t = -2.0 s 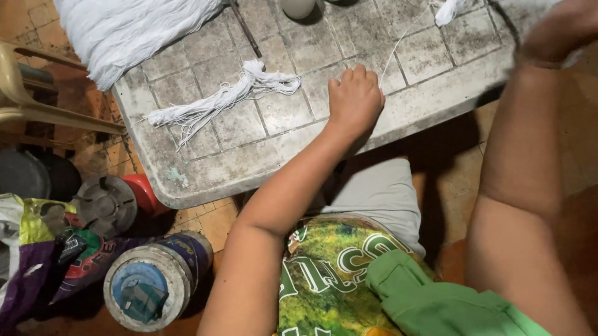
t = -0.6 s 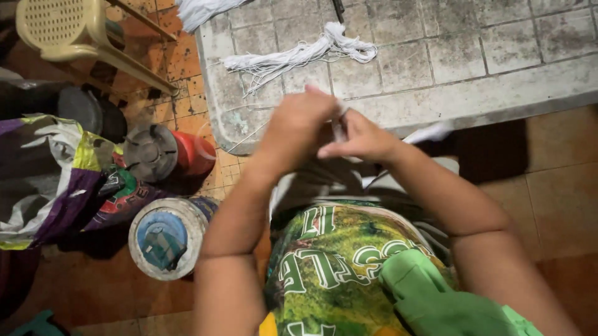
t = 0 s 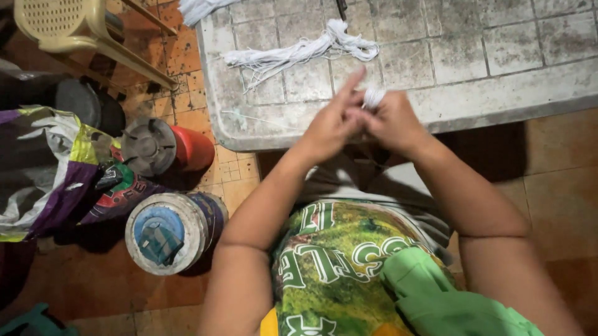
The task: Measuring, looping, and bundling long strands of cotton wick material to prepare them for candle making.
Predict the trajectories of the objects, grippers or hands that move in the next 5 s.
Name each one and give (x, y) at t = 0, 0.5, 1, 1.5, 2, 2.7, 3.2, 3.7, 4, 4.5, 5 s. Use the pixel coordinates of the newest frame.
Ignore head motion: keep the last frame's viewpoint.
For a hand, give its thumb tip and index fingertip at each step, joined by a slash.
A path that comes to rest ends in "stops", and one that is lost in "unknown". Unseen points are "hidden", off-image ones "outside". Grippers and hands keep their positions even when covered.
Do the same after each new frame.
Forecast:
looped white wick bundle: (373, 99) (478, 65) (480, 61) (461, 73) (497, 80) (407, 101) (399, 96) (376, 96) (393, 89) (397, 86) (379, 97)
left hand: (367, 117)/(359, 73) (272, 92)/(272, 99) (294, 100)/(289, 99) (267, 105)/(262, 108) (271, 108)/(255, 99) (366, 110)/(366, 97) (366, 101)/(365, 94) (352, 90)/(353, 85) stops
right hand: (349, 111)/(346, 107) (452, 65)/(456, 70) (453, 64)/(455, 68) (428, 75)/(432, 74) (503, 56)/(497, 59) (369, 98)/(370, 93) (378, 95)/(376, 91) (365, 93)/(361, 94) (365, 94)/(367, 94) (362, 87)/(367, 83) (388, 86)/(387, 90)

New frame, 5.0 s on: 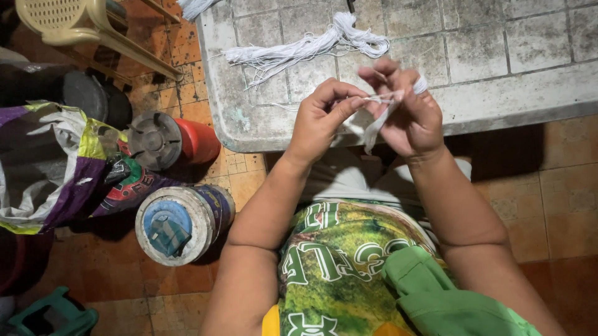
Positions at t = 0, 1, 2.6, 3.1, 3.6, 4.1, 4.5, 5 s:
looped white wick bundle: (388, 110) (373, 52) (562, 105) (443, 58) (453, 84) (458, 85) (457, 93) (456, 94)
loose bundle of white wick strands: (308, 47) (311, 48) (276, 40) stops
left hand: (360, 102)/(362, 96) (339, 41)/(335, 42) (287, 24)/(282, 11) (368, 88)/(373, 89) (237, 103)/(228, 96) (320, 95)/(312, 91) (261, 110)/(256, 107) (248, 115)/(244, 115)
right hand: (397, 100)/(396, 104) (346, 72)/(341, 46) (572, 50)/(569, 51) (407, 76)/(402, 69) (433, 64)/(435, 70) (437, 62)/(442, 66) (442, 62)/(451, 70) (444, 60)/(454, 69)

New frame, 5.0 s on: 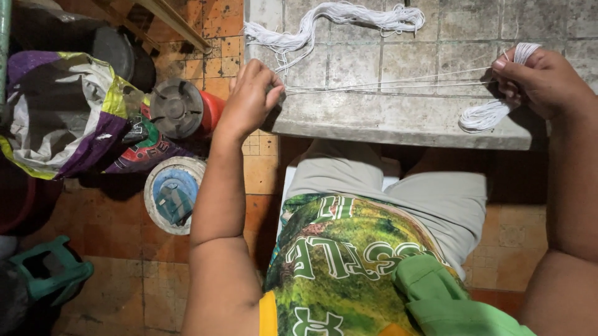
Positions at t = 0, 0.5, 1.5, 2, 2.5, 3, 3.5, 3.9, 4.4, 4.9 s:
looped white wick bundle: (500, 101) (500, 106) (443, 86) (431, 77) (449, 74) (431, 84) (493, 70) outside (517, 71) hidden
left hand: (282, 90)/(278, 89) (292, 86)/(279, 77) (396, 89)/(398, 81) (392, 68)/(391, 61) (395, 74)/(395, 69) (396, 78)/(398, 70) (409, 103)/(422, 99) (365, 37)/(371, 21) (362, 34)/(371, 15) (362, 33)/(372, 14)
right hand: (494, 63)/(503, 74) (533, 46)/(533, 66) (402, 80)/(404, 78) (394, 78)/(395, 76) (404, 72)/(409, 69) (441, 77)/(404, 42) outside outside (454, 8)/(458, 10) unknown

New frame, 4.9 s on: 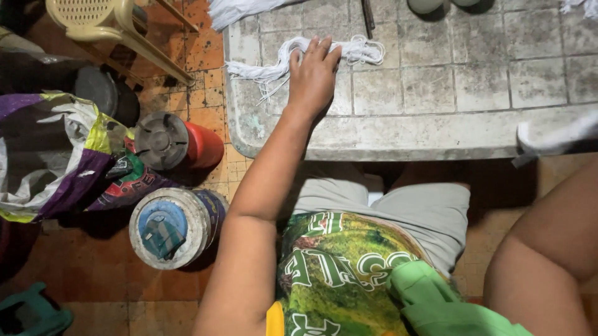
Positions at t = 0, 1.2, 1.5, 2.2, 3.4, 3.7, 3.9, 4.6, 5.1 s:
looped white wick bundle: hidden (453, 121) (452, 121) (455, 122) (470, 123) (498, 120) (502, 119) (385, 129) (409, 119)
left hand: (333, 64)/(341, 48) (262, 102)/(259, 100) (286, 114)/(281, 111) (306, 98)/(316, 100) (287, 114)/(278, 112) (288, 111)/(277, 96) (291, 100)/(291, 84) (378, 125)/(380, 116) (370, 110)/(370, 103)

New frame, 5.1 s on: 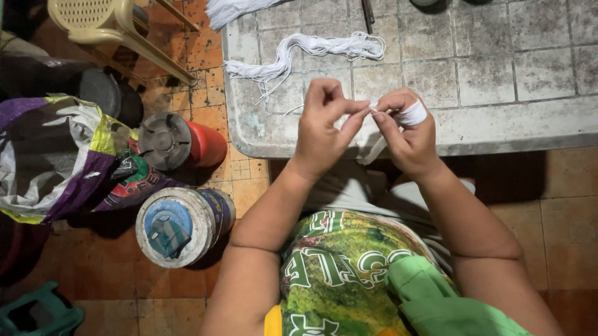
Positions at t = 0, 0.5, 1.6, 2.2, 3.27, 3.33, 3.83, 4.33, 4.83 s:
looped white wick bundle: (407, 116) (412, 113) (486, 78) (463, 70) (454, 73) (455, 72) (451, 64) (520, 92) (491, 81)
loose bundle of white wick strands: (301, 42) (301, 42) (301, 42) (300, 44) (297, 47) (298, 46) (292, 50) (284, 57) (303, 43)
left hand: (367, 108)/(367, 100) (367, 111)/(364, 106) (361, 97)/(370, 99) (363, 54)/(364, 38) (349, 40)/(352, 41) (349, 39)/(352, 39) (339, 32)/(339, 33) (326, 24)/(324, 13) (375, 75)/(381, 82)

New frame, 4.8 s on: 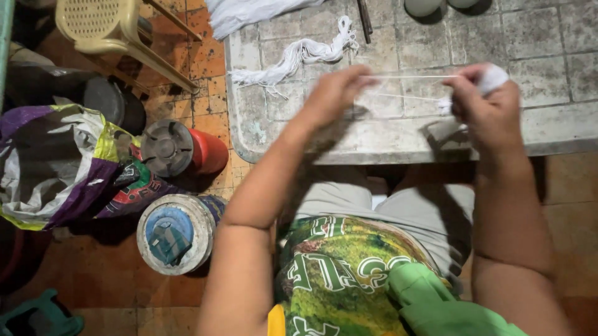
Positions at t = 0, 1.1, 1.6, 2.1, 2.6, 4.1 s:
looped white wick bundle: (481, 86) (483, 141) (489, 141) (488, 140) (487, 140) hidden
left hand: (370, 81)/(376, 88) (308, 93)/(305, 89) (334, 88)/(328, 92) (339, 87)/(334, 85) (339, 84)/(332, 88) (341, 96)/(331, 67)
right hand: (450, 83)/(451, 89) (538, 98)/(540, 95) (557, 98)/(556, 100) (558, 91)/(555, 92) (560, 90)/(553, 91) unknown

